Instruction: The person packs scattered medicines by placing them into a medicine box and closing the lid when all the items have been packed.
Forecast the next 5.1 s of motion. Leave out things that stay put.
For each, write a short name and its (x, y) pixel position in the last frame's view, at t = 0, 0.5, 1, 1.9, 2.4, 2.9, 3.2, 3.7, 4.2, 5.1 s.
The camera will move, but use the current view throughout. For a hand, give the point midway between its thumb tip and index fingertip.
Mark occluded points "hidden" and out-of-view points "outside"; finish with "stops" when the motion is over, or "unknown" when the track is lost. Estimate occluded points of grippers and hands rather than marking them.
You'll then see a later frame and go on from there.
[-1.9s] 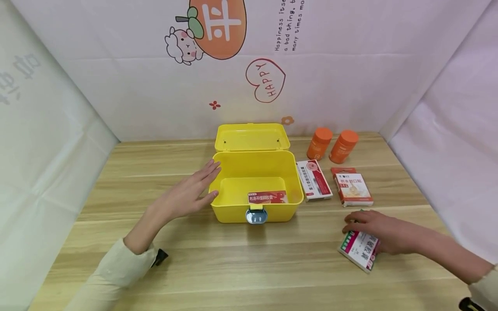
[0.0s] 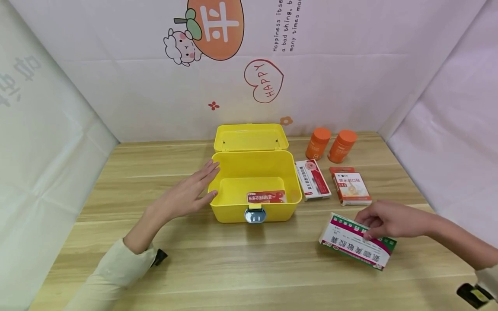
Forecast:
white, green and magenta medicine box: (358, 241) (352, 235) (342, 222) (330, 200) (324, 193) (315, 188) (310, 186) (301, 177) (291, 170) (276, 165)
right hand: (364, 236) (363, 232) (352, 215) (341, 197) (336, 190) (327, 187) (322, 185) (313, 178) (302, 170) (286, 163)

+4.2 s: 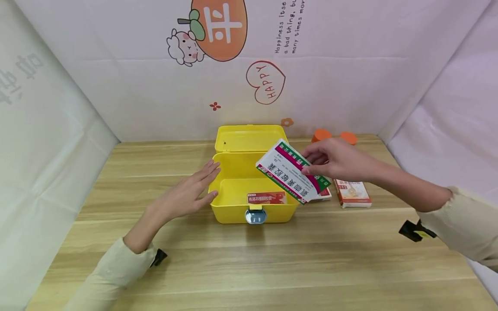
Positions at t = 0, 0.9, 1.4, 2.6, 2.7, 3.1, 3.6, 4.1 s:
white, green and magenta medicine box: (293, 171) (277, 166) (268, 169) (261, 181) (260, 182) (261, 188) (264, 194) (265, 197)
right hand: (303, 172) (287, 164) (277, 166) (267, 176) (266, 177) (266, 183) (268, 190) (269, 193)

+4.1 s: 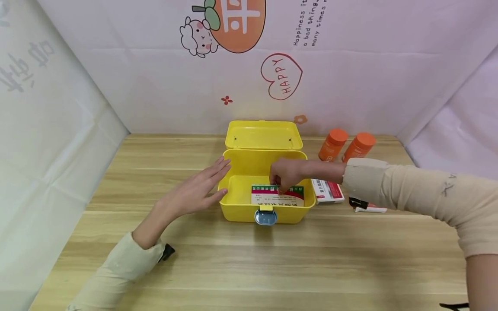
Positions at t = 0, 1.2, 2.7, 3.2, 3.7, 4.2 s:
orange and white bandage box: (371, 208) (371, 208) (371, 208) (371, 208) (371, 208) (382, 198)
right hand: (281, 193) (288, 188) (349, 189) (365, 184) (378, 181) (378, 185)

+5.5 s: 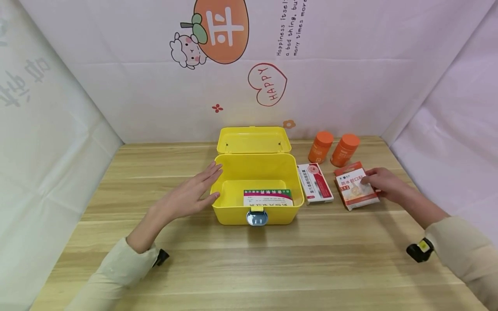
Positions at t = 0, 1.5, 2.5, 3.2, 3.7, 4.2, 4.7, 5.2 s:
orange and white bandage box: (356, 187) (362, 185) (353, 183) (344, 181) (334, 180) (327, 177) (316, 174) (307, 172)
right hand: (368, 178) (375, 177) (365, 175) (356, 171) (346, 171) (336, 168) (325, 165) (315, 164)

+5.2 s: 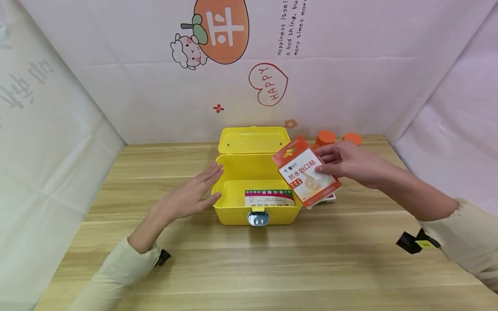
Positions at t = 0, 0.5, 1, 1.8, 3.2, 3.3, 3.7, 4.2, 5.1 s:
orange and white bandage box: (307, 172) (298, 170) (286, 168) (272, 177) (267, 192) (267, 193) (269, 195) stops
right hand: (316, 163) (306, 160) (295, 159) (282, 167) (274, 185) stops

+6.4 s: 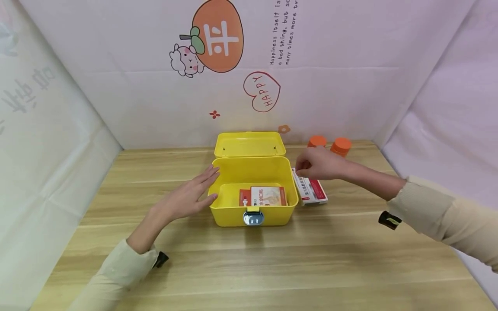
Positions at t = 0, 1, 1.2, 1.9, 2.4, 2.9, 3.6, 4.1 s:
white and red medicine box: (310, 187) (310, 187) (310, 187) (309, 186) (309, 183) (312, 182) (313, 178) (314, 176)
right hand: (303, 176) (317, 173) (316, 176) (311, 176) (309, 173) (313, 173) (317, 172) (318, 170)

